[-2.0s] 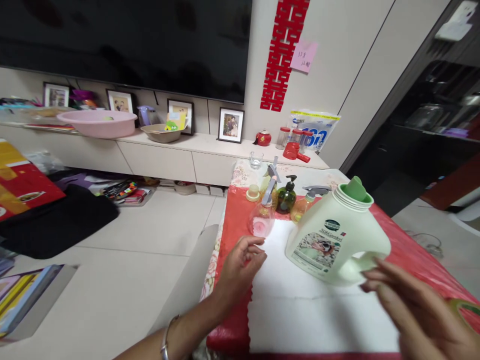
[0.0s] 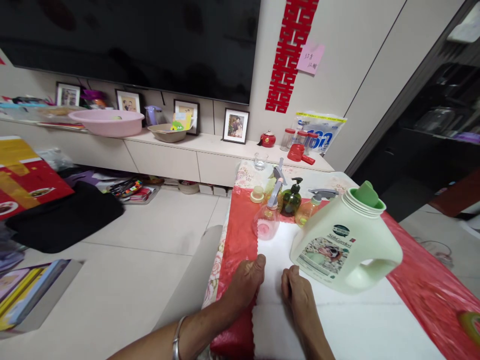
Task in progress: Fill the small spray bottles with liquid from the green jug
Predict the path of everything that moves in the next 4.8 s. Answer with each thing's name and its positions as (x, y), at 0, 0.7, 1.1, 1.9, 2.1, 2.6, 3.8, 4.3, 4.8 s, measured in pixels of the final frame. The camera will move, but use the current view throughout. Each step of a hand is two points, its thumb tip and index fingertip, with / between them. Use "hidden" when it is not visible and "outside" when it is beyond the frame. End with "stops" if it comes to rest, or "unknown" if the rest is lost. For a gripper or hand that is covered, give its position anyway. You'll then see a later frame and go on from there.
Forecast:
translucent pink bottle: (266, 222) (266, 222) (266, 222) (268, 218) (268, 231) (273, 264) (272, 266) (291, 310) (289, 309)
grey and pink spray head with tube: (275, 194) (275, 194) (275, 194) (272, 194) (266, 192) (276, 210) (241, 172) (239, 197) (251, 209)
left hand: (264, 252)/(256, 284) (266, 255)/(258, 288) (266, 251)/(266, 267) (275, 232)/(264, 203) (276, 239)/(267, 213) (273, 237)/(275, 216) (251, 179)/(250, 175) (251, 198)/(247, 199) (268, 213)/(262, 213)
right hand: (294, 262)/(288, 297) (290, 262)/(287, 296) (288, 263)/(280, 295) (281, 261)/(273, 265) (276, 263)/(289, 243) (273, 282)/(278, 239) (272, 285)/(281, 244) (320, 349)/(291, 269) (317, 349)/(290, 270)

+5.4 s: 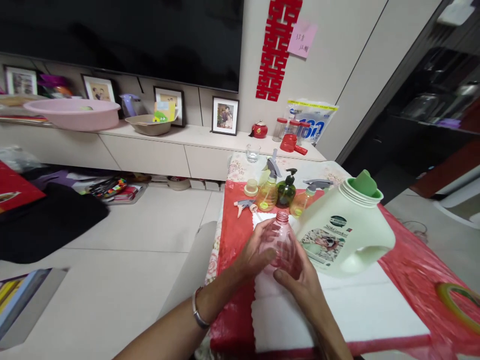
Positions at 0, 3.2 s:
translucent pink bottle: (279, 245) (277, 233)
large light green detergent jug: (344, 229) (406, 268)
right hand: (275, 266)/(288, 232) (430, 257)/(432, 240)

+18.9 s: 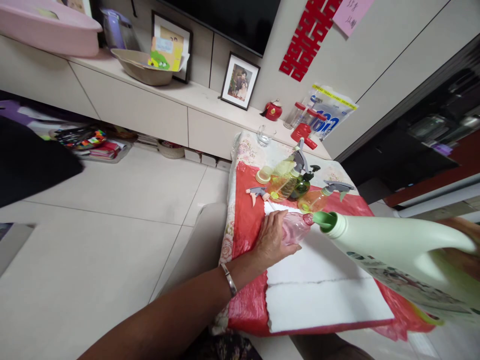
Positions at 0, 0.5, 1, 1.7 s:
large light green detergent jug: hidden hidden (393, 260) (383, 233)
left hand: (297, 248)/(289, 214) (296, 247)/(289, 213) (297, 247)/(287, 212) (276, 212)/(280, 211)

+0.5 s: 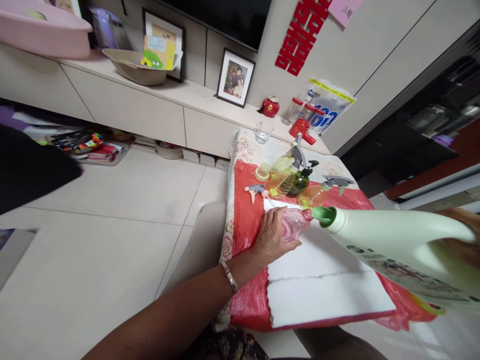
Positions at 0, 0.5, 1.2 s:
large light green detergent jug: hidden (393, 252) (383, 225)
left hand: (296, 243)/(288, 209) (297, 243)/(286, 208) (275, 208)/(279, 208)

